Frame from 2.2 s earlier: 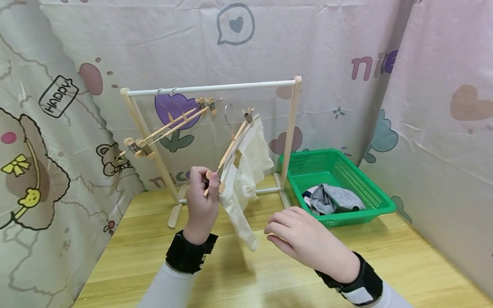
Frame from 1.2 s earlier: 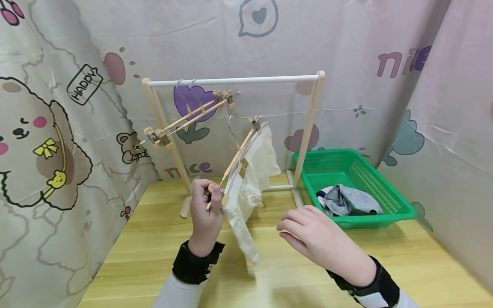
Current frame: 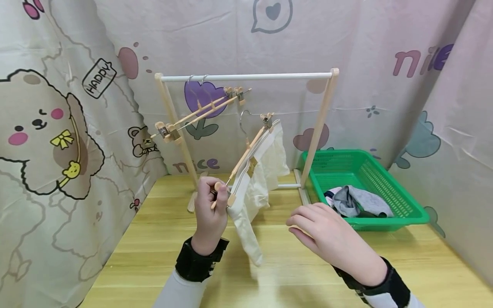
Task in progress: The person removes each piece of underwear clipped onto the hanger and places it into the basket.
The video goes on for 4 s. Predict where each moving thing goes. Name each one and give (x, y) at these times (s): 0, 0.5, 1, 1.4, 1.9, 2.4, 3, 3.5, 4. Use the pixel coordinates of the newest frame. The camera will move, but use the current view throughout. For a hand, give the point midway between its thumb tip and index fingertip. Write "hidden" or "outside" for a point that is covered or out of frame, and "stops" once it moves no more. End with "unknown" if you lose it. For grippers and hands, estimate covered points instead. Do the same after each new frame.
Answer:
wooden clip hanger: (249, 152) (250, 153) (250, 156) (254, 158) (262, 163) (270, 170) (280, 182) (286, 187) (290, 193)
cream underwear: (257, 183) (257, 185) (257, 188) (259, 194) (261, 204) (265, 212) (271, 224) (276, 229) (278, 235)
left hand: (225, 189) (224, 190) (224, 191) (224, 189) (226, 189) (230, 192) (236, 202) (238, 206) (241, 211)
right hand: (294, 233) (295, 231) (295, 229) (301, 225) (311, 210) (323, 185) (334, 172) (334, 172) (331, 175)

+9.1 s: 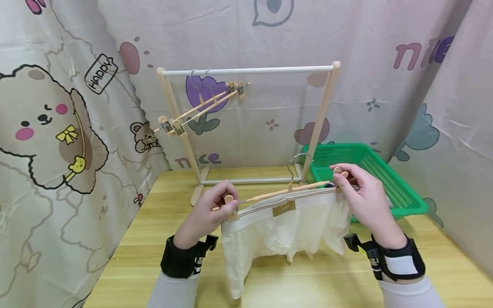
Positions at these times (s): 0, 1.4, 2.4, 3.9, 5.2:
wooden clip hanger: (290, 190) (285, 192) (277, 198) (278, 200) (274, 208)
left hand: (239, 203) (240, 208) (236, 214) (245, 214) (281, 215)
right hand: (339, 172) (340, 174) (330, 180) (324, 183) (316, 193)

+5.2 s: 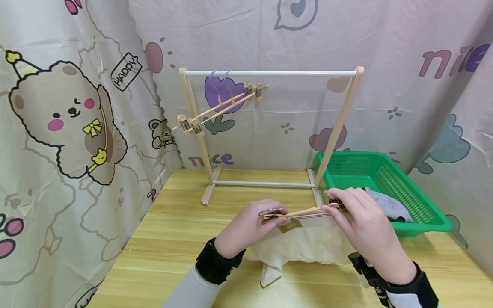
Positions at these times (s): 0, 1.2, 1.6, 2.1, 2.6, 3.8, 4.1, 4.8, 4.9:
cream underwear: (298, 245) (297, 243) (297, 243) (297, 245) (292, 250) (288, 250) (282, 252) stops
right hand: (331, 204) (329, 208) (328, 208) (327, 209) (327, 208) (309, 217) (294, 224) stops

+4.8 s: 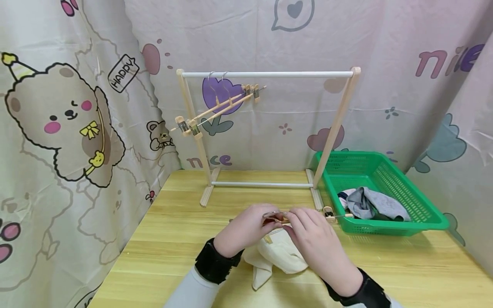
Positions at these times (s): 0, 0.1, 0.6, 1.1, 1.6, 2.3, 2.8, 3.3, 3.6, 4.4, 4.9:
wooden clip hanger: (284, 222) (284, 222) (285, 224) (290, 218) (299, 212) (312, 206) (312, 206) (313, 205) (312, 205) (313, 203) (313, 199)
cream underwear: (279, 253) (279, 253) (281, 254) (284, 251) (285, 246) (284, 240) (284, 240) (284, 240) (286, 242) (283, 252) (283, 252)
left hand: (287, 228) (288, 228) (288, 231) (263, 218) (252, 220) (263, 203) (267, 200) stops
right hand: (290, 225) (290, 226) (290, 229) (297, 222) (307, 217) (319, 212) (320, 212) (319, 211) (320, 211) (321, 209) (323, 204)

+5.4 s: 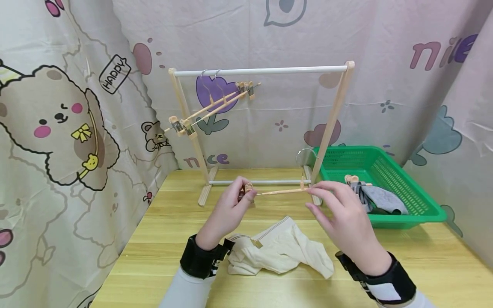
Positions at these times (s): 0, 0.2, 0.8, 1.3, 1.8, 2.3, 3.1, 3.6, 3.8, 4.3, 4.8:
wooden clip hanger: (303, 190) (299, 187) (298, 189) (298, 189) (298, 190) (298, 189) (295, 183) (287, 171) (285, 169) (283, 167) (280, 165)
cream underwear: (280, 252) (280, 252) (280, 252) (268, 251) (266, 252) (269, 252) (277, 241) (290, 219) (298, 211) (313, 200) (345, 184)
left hand: (258, 194) (255, 192) (255, 191) (255, 192) (255, 192) (254, 192) (251, 189) (244, 183) (241, 182) (239, 182) (236, 180)
right hand: (312, 201) (294, 221) (273, 258) (276, 266) (281, 263) (290, 251) (293, 227) (307, 201) (316, 195) (337, 184) (377, 169)

